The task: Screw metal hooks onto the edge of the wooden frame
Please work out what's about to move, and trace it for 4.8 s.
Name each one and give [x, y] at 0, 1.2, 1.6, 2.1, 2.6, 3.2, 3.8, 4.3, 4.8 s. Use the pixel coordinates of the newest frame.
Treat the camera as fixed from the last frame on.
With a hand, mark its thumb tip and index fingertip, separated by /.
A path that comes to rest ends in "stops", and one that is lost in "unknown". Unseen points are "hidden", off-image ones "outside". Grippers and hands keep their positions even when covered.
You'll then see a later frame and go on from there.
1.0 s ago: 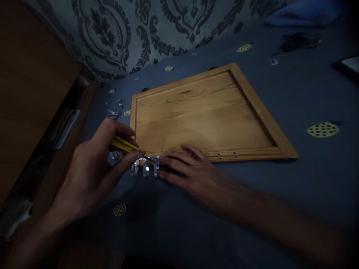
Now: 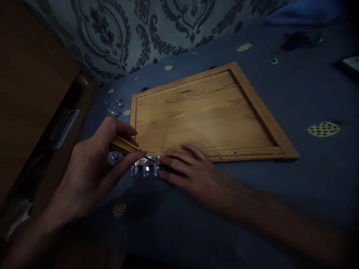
yellow and black screwdriver: [130, 148] [135, 151] [136, 151] [128, 150] [127, 139] [163, 134] stops
left hand: [141, 148]/[134, 137] [138, 155]/[139, 145] [139, 154]/[139, 146] [129, 150]/[130, 144] [137, 135]/[122, 132] [158, 126]/[149, 129] [92, 131]/[88, 125] [111, 142]/[110, 135] unknown
right hand: [172, 176]/[157, 174] [173, 177]/[157, 174] [173, 177]/[156, 174] [175, 176]/[157, 173] [179, 169]/[163, 169] [183, 165]/[166, 166] [192, 155]/[174, 153] [190, 147]/[176, 146] [189, 145]/[178, 144]

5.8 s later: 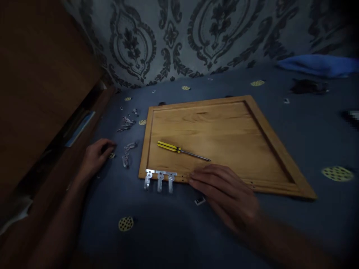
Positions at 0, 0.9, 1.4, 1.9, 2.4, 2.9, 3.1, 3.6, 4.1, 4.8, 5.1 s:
silver metal hook: hidden [124, 130] [127, 127] [126, 132] [124, 134] [126, 127] [128, 135] [140, 144] [185, 200] [188, 189] [188, 188]
left hand: [113, 147]/[115, 146] [120, 136]/[119, 132] [125, 129]/[124, 122] [127, 133]/[126, 127] [121, 134]/[121, 127] [124, 134]/[122, 128] [124, 134]/[123, 128] [131, 142]/[133, 144] [174, 174]/[179, 169] [181, 196]/[181, 180] [185, 198]/[182, 180]
right hand: [203, 189]/[185, 179] [206, 181]/[189, 174] unknown

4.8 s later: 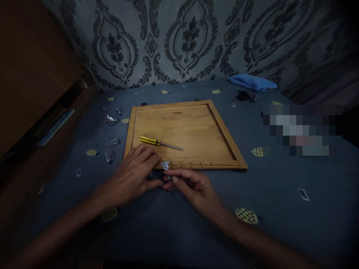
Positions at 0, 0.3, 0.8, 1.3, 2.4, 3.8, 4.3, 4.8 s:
right hand: [170, 177]/[162, 173] [166, 177]/[158, 174] [179, 176]/[165, 170] [179, 177]/[163, 171] [179, 180]/[162, 173] stops

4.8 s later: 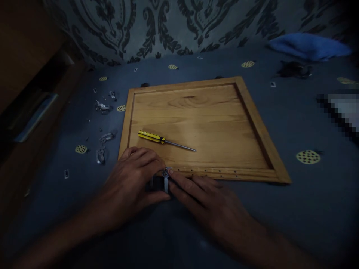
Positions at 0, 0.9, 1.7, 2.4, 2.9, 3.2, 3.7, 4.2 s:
left hand: [169, 192]/[167, 172] [170, 194]/[166, 173] [169, 194]/[165, 175] [169, 194]/[165, 174] [170, 196]/[163, 172] [167, 198]/[160, 166] [169, 194]/[164, 171] [170, 194]/[164, 173]

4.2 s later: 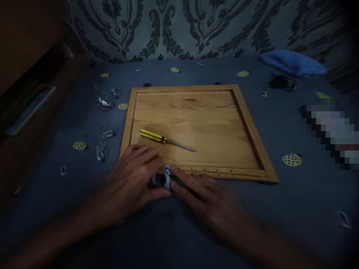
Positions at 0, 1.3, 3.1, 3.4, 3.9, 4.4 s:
left hand: [171, 191]/[165, 171] [172, 192]/[167, 172] [68, 116]/[76, 115] [79, 127]/[78, 123] unknown
right hand: [186, 191]/[168, 181] [185, 192]/[166, 181] [193, 188]/[167, 180] [197, 183]/[170, 182] [194, 183]/[166, 180] [191, 186]/[166, 178]

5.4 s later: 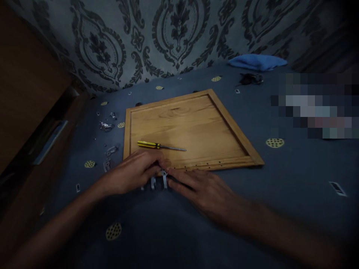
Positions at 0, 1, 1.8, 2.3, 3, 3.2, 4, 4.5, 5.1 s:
yellow and black screwdriver: [160, 146] [160, 146] [160, 146] [156, 145] [176, 141] [174, 143] [173, 145] [174, 145] [175, 148]
left hand: [159, 166]/[164, 169] [169, 190]/[165, 161] [168, 188]/[165, 157] [170, 188]/[160, 170] [169, 189]/[161, 168] stops
right hand: [186, 187]/[164, 180] [185, 185]/[166, 181] [186, 184]/[167, 181] [158, 147]/[148, 143] [163, 148]/[168, 144] [159, 152]/[166, 147] [158, 155]/[164, 151] [158, 157]/[166, 152] [157, 160]/[166, 154]

